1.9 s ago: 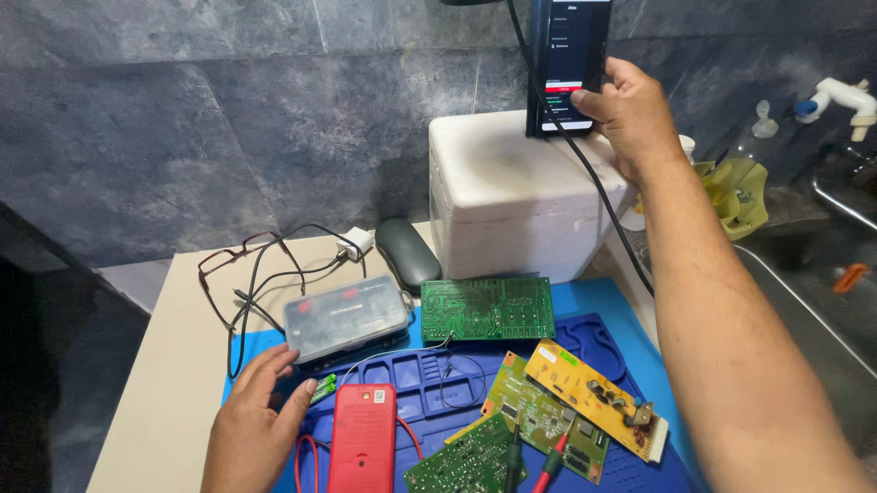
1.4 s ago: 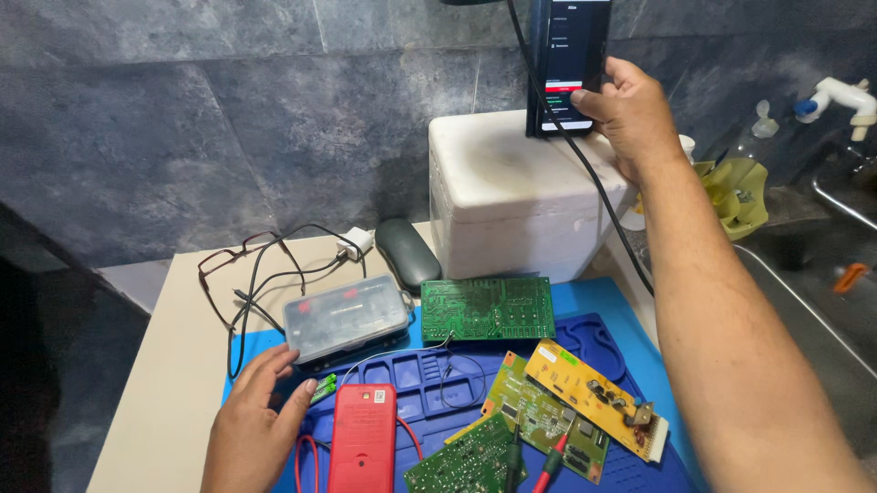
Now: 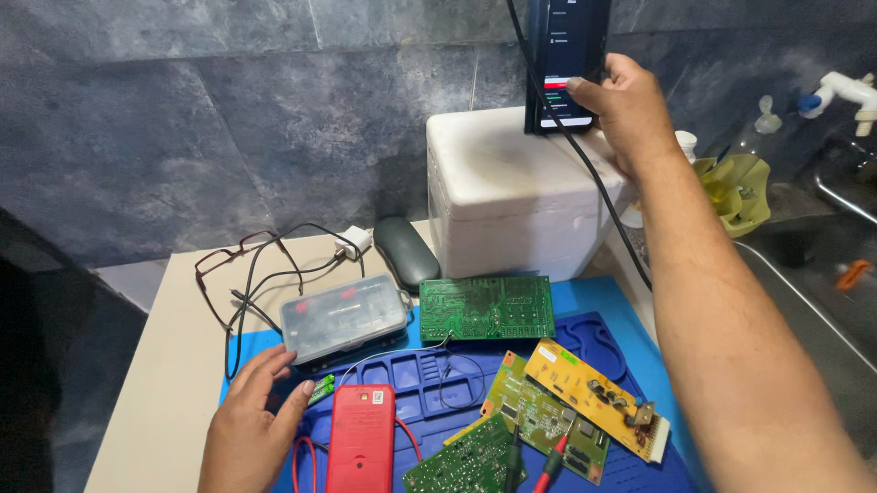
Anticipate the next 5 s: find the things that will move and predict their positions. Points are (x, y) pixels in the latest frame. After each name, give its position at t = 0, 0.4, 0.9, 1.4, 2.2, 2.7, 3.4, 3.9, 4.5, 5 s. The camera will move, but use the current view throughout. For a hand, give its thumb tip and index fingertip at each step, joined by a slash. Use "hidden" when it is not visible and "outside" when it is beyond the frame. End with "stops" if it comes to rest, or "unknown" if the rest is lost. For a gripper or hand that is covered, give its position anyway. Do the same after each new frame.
right hand: (568, 82)/(584, 82) (567, 87)/(572, 74) (570, 82)/(571, 73) (572, 82)/(570, 64) (576, 79)/(572, 68) (579, 79)/(573, 72) stops

